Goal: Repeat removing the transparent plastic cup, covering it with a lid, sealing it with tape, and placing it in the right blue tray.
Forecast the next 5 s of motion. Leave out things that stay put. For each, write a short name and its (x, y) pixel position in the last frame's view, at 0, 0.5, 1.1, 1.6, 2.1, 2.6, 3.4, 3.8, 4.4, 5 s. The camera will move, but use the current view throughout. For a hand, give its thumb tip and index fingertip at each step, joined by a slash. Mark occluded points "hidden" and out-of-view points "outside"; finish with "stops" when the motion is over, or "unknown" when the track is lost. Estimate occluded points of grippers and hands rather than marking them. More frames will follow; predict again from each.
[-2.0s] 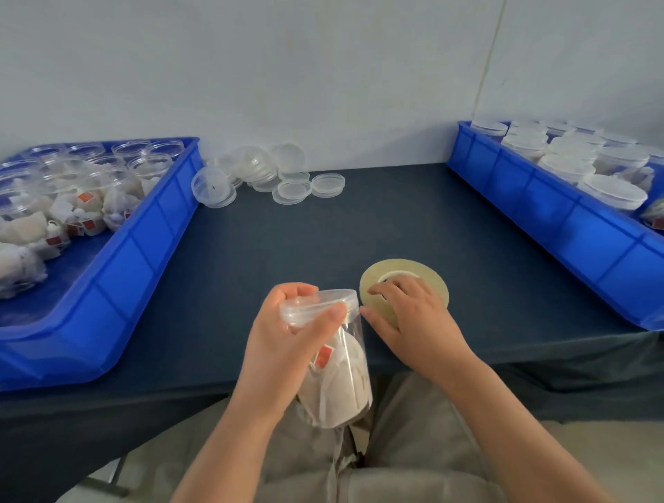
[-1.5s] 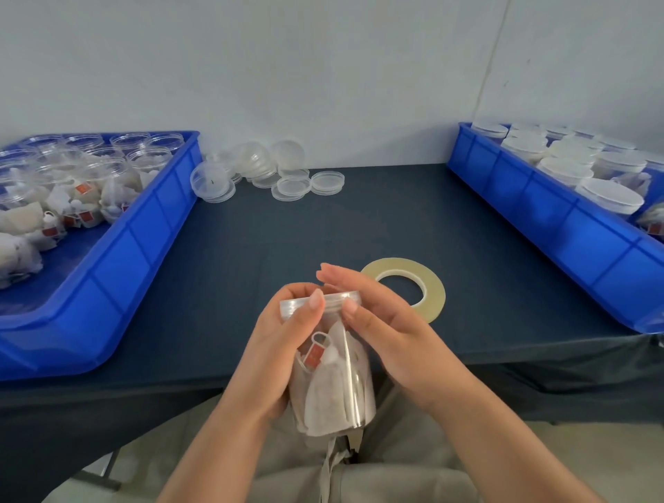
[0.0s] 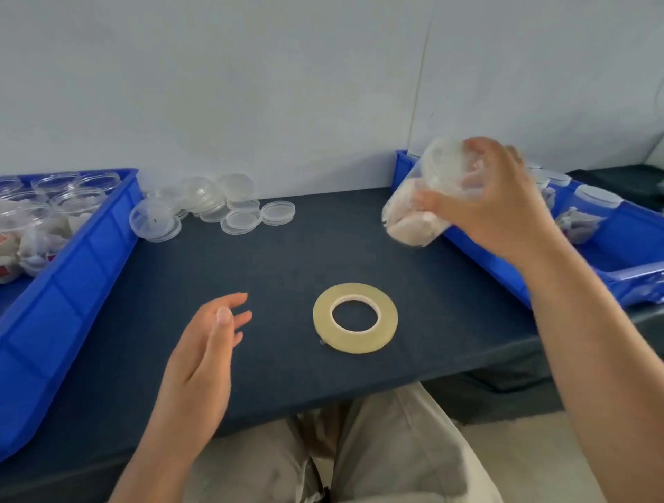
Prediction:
clear lidded cup of tea bags: (431, 194) (569, 222) (557, 226) (547, 211) (551, 212) hidden hidden hidden hidden hidden
clear plastic cup of tea bags: (37, 239) (37, 239) (37, 239) (37, 239) (37, 239) (43, 245) (47, 251) outside (21, 264) outside
left hand: (214, 311)/(242, 294) (255, 328)/(267, 308) (275, 338)/(281, 318) (271, 346)/(279, 325) (262, 319)/(280, 363) (94, 260)/(104, 270) (57, 243)/(76, 206) outside/(18, 275) (52, 251)/(50, 241) outside
right hand: (411, 191)/(443, 143) (542, 228)/(576, 207) (511, 210)/(554, 203) (514, 198)/(573, 187) (292, 294)/(317, 318) (265, 353)/(297, 366) (263, 355)/(294, 368) (266, 354)/(296, 367) (264, 354)/(295, 368) (261, 354)/(291, 369)

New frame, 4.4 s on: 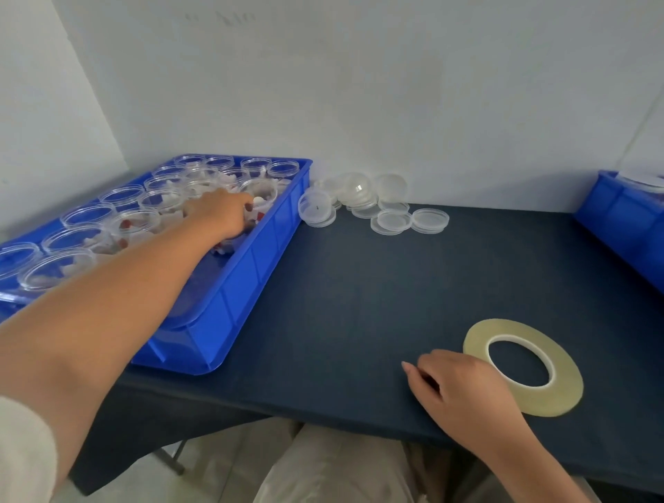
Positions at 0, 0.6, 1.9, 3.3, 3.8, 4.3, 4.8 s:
clear plastic cup of tea bags: (230, 226) (226, 190) (449, 303) (453, 334) (459, 335) (460, 362) (461, 351)
translucent round plastic lid: (393, 220) (393, 220) (396, 223) (418, 269) (446, 303) (449, 315) (446, 311)
left hand: (249, 219)/(249, 211) (228, 182)/(229, 152) (390, 241)/(393, 216) (449, 275)/(450, 245) (508, 355)/(468, 305) (483, 340)/(491, 345) (490, 346)/(452, 278)
right hand: (408, 368)/(440, 396) (406, 367)/(437, 396) (422, 343)/(455, 297) (412, 350)/(447, 324) (404, 353)/(429, 313) (406, 368)/(430, 322) (404, 367)/(432, 320)

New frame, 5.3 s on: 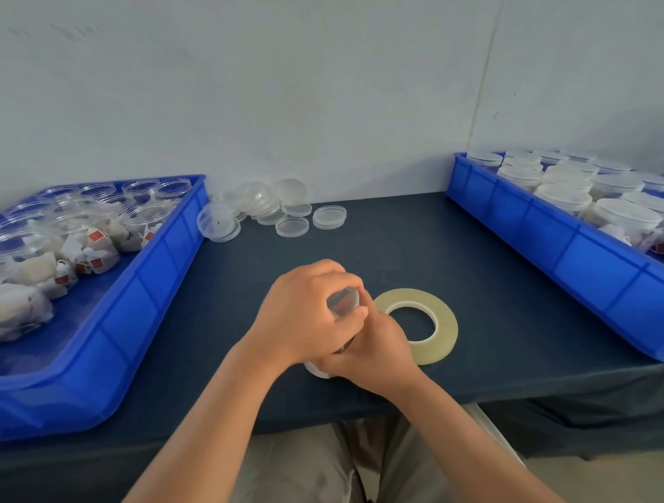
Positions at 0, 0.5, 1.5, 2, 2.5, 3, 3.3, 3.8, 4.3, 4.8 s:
yellowish tape roll: (412, 325) (412, 325) (416, 339) (412, 311) (407, 320) (403, 329) (399, 324) (421, 315) (405, 329) (402, 331)
clear plastic cup of tea bags: (332, 334) (329, 329) (325, 343) (334, 337) (334, 337) (334, 337) (334, 337) (334, 337) (325, 333) (339, 352)
left hand: (362, 307)/(361, 291) (374, 292)/(349, 275) (369, 312)/(364, 291) (392, 328)/(377, 291) (367, 311)/(363, 313) (390, 330)/(373, 325) (355, 320)/(355, 327) (342, 320)/(342, 318) (343, 325)/(286, 285) (335, 307)/(323, 267)
right hand: (311, 352)/(335, 304) (309, 344)/(325, 310) (388, 371)/(412, 359) (388, 344)/(421, 334) (367, 361)/(419, 346) (394, 335)/(376, 307) (388, 341)/(367, 301) (387, 334)/(375, 340) (386, 340)/(377, 364) (388, 340)/(381, 371)

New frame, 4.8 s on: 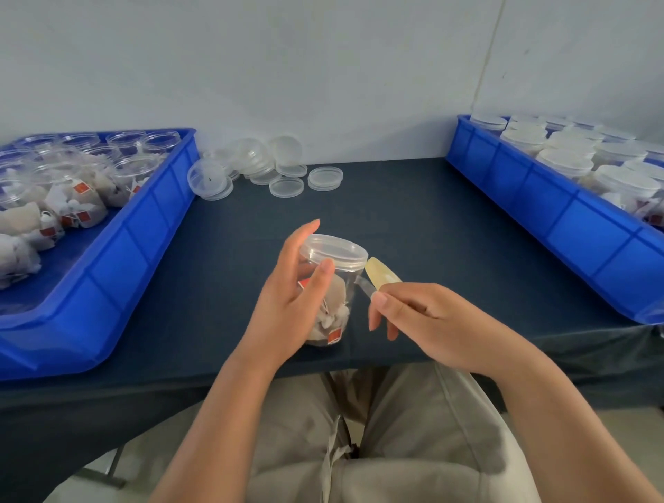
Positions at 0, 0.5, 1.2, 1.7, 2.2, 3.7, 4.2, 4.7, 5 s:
yellowish tape roll: (392, 284) (399, 286) (397, 294) (399, 294) (406, 286) (387, 288) (399, 293) (388, 295) (388, 295)
clear plastic cup of tea bags: (328, 291) (330, 294) (326, 298) (327, 302) (335, 306) (326, 300) (298, 305) (322, 294) (324, 295)
translucent round plastic lid: (334, 251) (334, 255) (329, 256) (331, 258) (341, 264) (328, 263) (304, 259) (329, 258) (331, 260)
left hand: (327, 258)/(316, 219) (360, 280)/(320, 233) (346, 274)/(315, 237) (346, 275)/(316, 238) (358, 283)/(326, 238) (352, 288)/(327, 266) (313, 271)/(303, 247) (365, 298)/(328, 256) (361, 292)/(330, 261)
right hand: (378, 291)/(370, 322) (377, 296)/(365, 321) (385, 295)/(353, 283) (386, 288)/(371, 279) (399, 292)/(388, 286) (373, 301)/(375, 272) (396, 283)/(393, 286) (382, 306)/(392, 299) (378, 308)/(389, 304)

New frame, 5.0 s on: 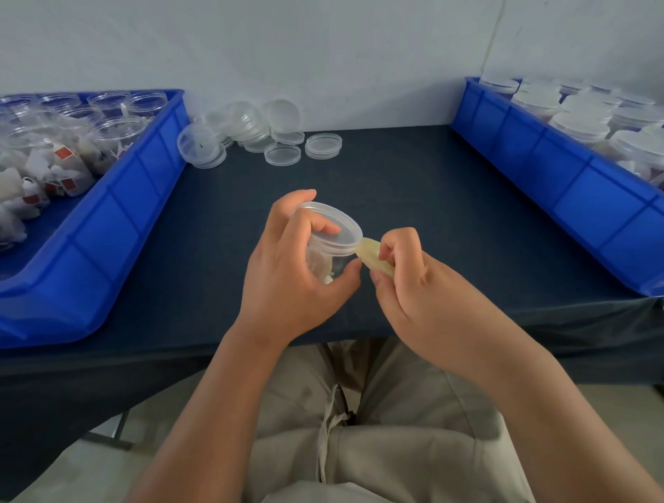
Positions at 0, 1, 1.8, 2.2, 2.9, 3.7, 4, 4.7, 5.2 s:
yellowish tape roll: (388, 263) (376, 264) (399, 259) (407, 257) (419, 247) (393, 249) (388, 247) (400, 256) (390, 247)
clear plastic cup of tea bags: (320, 259) (302, 264) (322, 260) (322, 261) (318, 261) (319, 263) (325, 265) (314, 260) (314, 265)
translucent round plastic lid: (328, 226) (303, 223) (323, 228) (322, 230) (317, 232) (316, 235) (322, 238) (311, 232) (316, 231)
left hand: (360, 261)/(327, 228) (322, 234)/(297, 211) (352, 267)/(353, 237) (351, 247)/(345, 236) (350, 243)/(349, 241) (346, 268)/(340, 232) (363, 262)/(346, 238) (326, 263)/(297, 193) (323, 254)/(306, 197)
right hand: (377, 277)/(389, 273) (359, 278)/(364, 270) (358, 285)/(374, 235) (358, 282)/(374, 234) (365, 276)/(374, 233) (371, 259)/(362, 269) (372, 260)/(358, 263) (388, 252)/(373, 227) (376, 251)/(362, 223)

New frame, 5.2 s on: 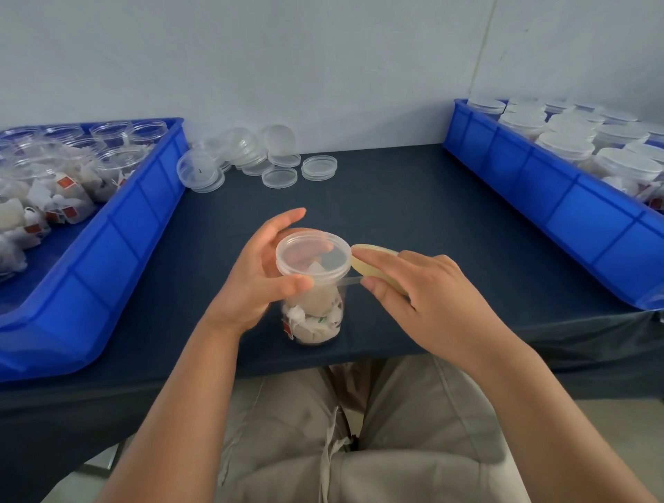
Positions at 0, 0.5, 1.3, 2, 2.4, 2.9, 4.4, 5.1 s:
yellowish tape roll: (386, 270) (397, 275) (382, 281) (398, 284) (394, 279) (385, 281) (386, 283) (390, 281)
clear plastic cup of tea bags: (312, 288) (321, 291) (307, 285) (317, 319) (324, 304) (319, 295) (315, 308) (292, 310)
translucent round plastic lid: (313, 255) (336, 252) (314, 244) (334, 267) (338, 259) (329, 255) (331, 264) (302, 261)
left hand: (320, 278)/(303, 221) (326, 249)/(324, 222) (333, 248)/(309, 210) (315, 249)/(323, 239) (324, 246)/(323, 230) (358, 266)/(304, 219) (318, 249)/(306, 221) (283, 243)/(299, 235)
right hand: (373, 275)/(358, 247) (378, 274)/(368, 244) (377, 277)/(368, 253) (380, 278)/(358, 248) (376, 273)/(362, 250) (367, 282)/(354, 243) (362, 284)/(352, 257) (372, 286)/(363, 252)

